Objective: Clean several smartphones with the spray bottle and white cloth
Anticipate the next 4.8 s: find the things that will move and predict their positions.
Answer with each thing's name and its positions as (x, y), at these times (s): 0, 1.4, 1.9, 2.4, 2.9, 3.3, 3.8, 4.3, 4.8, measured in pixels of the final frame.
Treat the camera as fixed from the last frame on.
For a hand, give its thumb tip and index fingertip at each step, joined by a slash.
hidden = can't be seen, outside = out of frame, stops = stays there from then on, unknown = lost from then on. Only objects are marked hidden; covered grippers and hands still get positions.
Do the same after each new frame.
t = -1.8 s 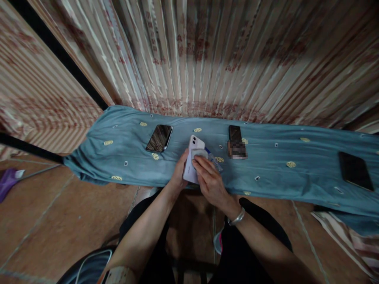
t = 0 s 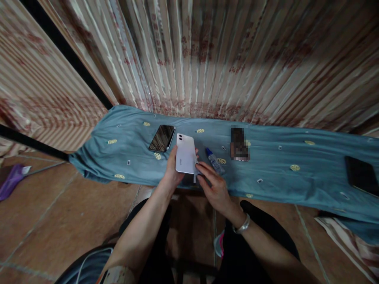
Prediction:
pale lilac smartphone: (185, 154) (199, 164) (206, 174) (205, 180) (203, 182) (205, 180) (202, 172) (202, 169) (200, 165)
small white cloth: (197, 174) (207, 162) (214, 153) (210, 152) (205, 159) (216, 159) (220, 160) (215, 161) (211, 165)
left hand: (176, 146)/(192, 143) (196, 156)/(202, 154) (205, 163)/(212, 162) (207, 165)/(214, 166) (206, 163)/(212, 163) (211, 169)/(215, 165) (200, 159)/(211, 161) (200, 158)/(205, 155) (197, 154)/(200, 154)
right hand: (200, 176)/(194, 165) (209, 163)/(203, 156) (217, 158)/(210, 150) (216, 159)/(205, 153) (210, 168)/(200, 162) (220, 158)/(210, 151) (220, 155)/(215, 152) (214, 155)/(212, 151) (208, 160)/(206, 155)

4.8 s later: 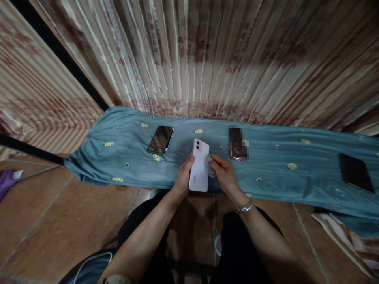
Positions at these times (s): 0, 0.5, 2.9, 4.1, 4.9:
pale lilac smartphone: (200, 166) (189, 158) (195, 160) (196, 166) (200, 171)
small white cloth: (210, 166) (201, 179) (191, 171) (202, 162) (210, 155)
left hand: (196, 155)/(200, 154) (184, 148)/(194, 149) (187, 151)/(196, 150) (195, 156)/(199, 152) (201, 161)/(205, 158)
right hand: (207, 160)/(205, 155) (196, 171)/(193, 165) (197, 181)/(185, 170) (205, 167)/(198, 156) (212, 160)/(205, 151)

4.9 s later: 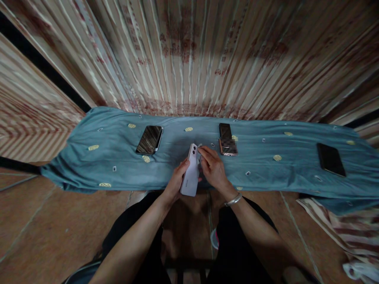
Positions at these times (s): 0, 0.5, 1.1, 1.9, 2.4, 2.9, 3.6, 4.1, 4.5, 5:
pale lilac smartphone: (191, 170) (193, 174) (190, 171) (184, 165) (188, 168) (188, 168) (186, 165) (192, 170) (192, 173) (191, 166)
small white cloth: (200, 154) (201, 151) (190, 161) (184, 160) (194, 151) (196, 149) (189, 155) (199, 149) (197, 148) (202, 154)
left hand: (191, 160)/(195, 156) (194, 164)/(199, 162) (185, 156)/(195, 160) (178, 153)/(191, 156) (186, 157)/(191, 155) (186, 156)/(191, 154) (183, 155)/(188, 152) (192, 161)/(195, 156) (190, 161)/(196, 158) (187, 157)/(192, 153)
right hand: (202, 158)/(195, 149) (204, 156)/(196, 149) (195, 167)/(184, 159) (190, 174)/(178, 161) (197, 165)/(190, 150) (199, 162)/(192, 148) (194, 168)/(185, 156) (202, 157)/(195, 146) (202, 155)/(194, 145) (202, 154)/(198, 146)

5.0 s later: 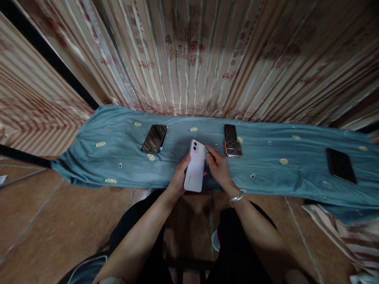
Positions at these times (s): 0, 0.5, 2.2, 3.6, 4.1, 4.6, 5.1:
pale lilac smartphone: (195, 166) (193, 164) (193, 167) (190, 165) (182, 161) stops
small white cloth: (207, 155) (205, 159) (196, 165) (188, 174) (180, 178) (184, 179) (190, 175)
left hand: (191, 156)/(197, 153) (189, 154)/(194, 151) (184, 152)/(197, 150) (190, 157)/(193, 153) (175, 151)/(183, 151) (172, 151)/(185, 149) (176, 152)/(191, 152)
right hand: (207, 154)/(203, 146) (204, 156)/(200, 149) (201, 170)/(190, 159) (192, 181)/(180, 172) (188, 193)/(174, 186) (192, 189)/(181, 188) (196, 179)/(187, 182)

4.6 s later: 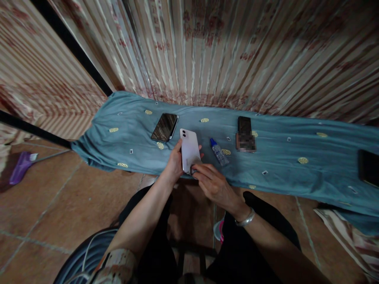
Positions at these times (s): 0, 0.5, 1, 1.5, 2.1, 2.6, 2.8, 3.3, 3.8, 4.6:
pale lilac smartphone: (190, 151) (192, 153) (202, 160) (206, 166) (206, 169) (205, 170) (205, 170) (204, 169) (201, 162) (203, 164)
small white cloth: (192, 168) (198, 165) (211, 150) (214, 141) (214, 142) (210, 144) (209, 144) (205, 147) (204, 157) (212, 147)
left hand: (181, 140)/(194, 139) (185, 141)/(200, 142) (199, 148)/(206, 148) (205, 153)/(211, 153) (206, 155)/(213, 154) (208, 154)/(212, 152) (207, 154)/(213, 152) (200, 149)/(212, 148) (197, 143)/(209, 146) (199, 145)/(213, 150)
right hand: (199, 178)/(188, 177) (204, 170)/(195, 172) (213, 154)/(205, 148) (218, 149)/(210, 144) (218, 150)/(209, 145) (215, 153)/(205, 148) (214, 153)/(205, 147) (209, 157)/(199, 151) (207, 161)/(197, 156) (214, 154)/(207, 147)

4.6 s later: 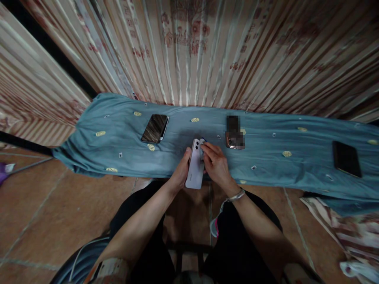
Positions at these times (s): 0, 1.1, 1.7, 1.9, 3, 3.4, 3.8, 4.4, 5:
pale lilac smartphone: (195, 164) (194, 163) (195, 164) (196, 165) (194, 159) (194, 156) (189, 148) (181, 146) (194, 150)
small white cloth: (203, 147) (200, 150) (201, 147) (202, 143) (198, 152) (197, 148) (187, 155) (198, 162) (207, 169)
left hand: (190, 146)/(205, 149) (192, 148)/(202, 154) (196, 148)/(205, 154) (198, 149)/(207, 155) (188, 143)/(200, 147) (189, 139)/(202, 145) (176, 135)/(194, 140) (169, 132)/(182, 131) (184, 136)/(195, 142)
right hand: (205, 153)/(198, 146) (204, 153)/(196, 148) (204, 154)/(196, 146) (206, 153)/(197, 144) (199, 160)/(192, 149) (197, 163)/(191, 148) (189, 174)/(179, 158) (201, 164)/(191, 157) (203, 154)/(201, 153)

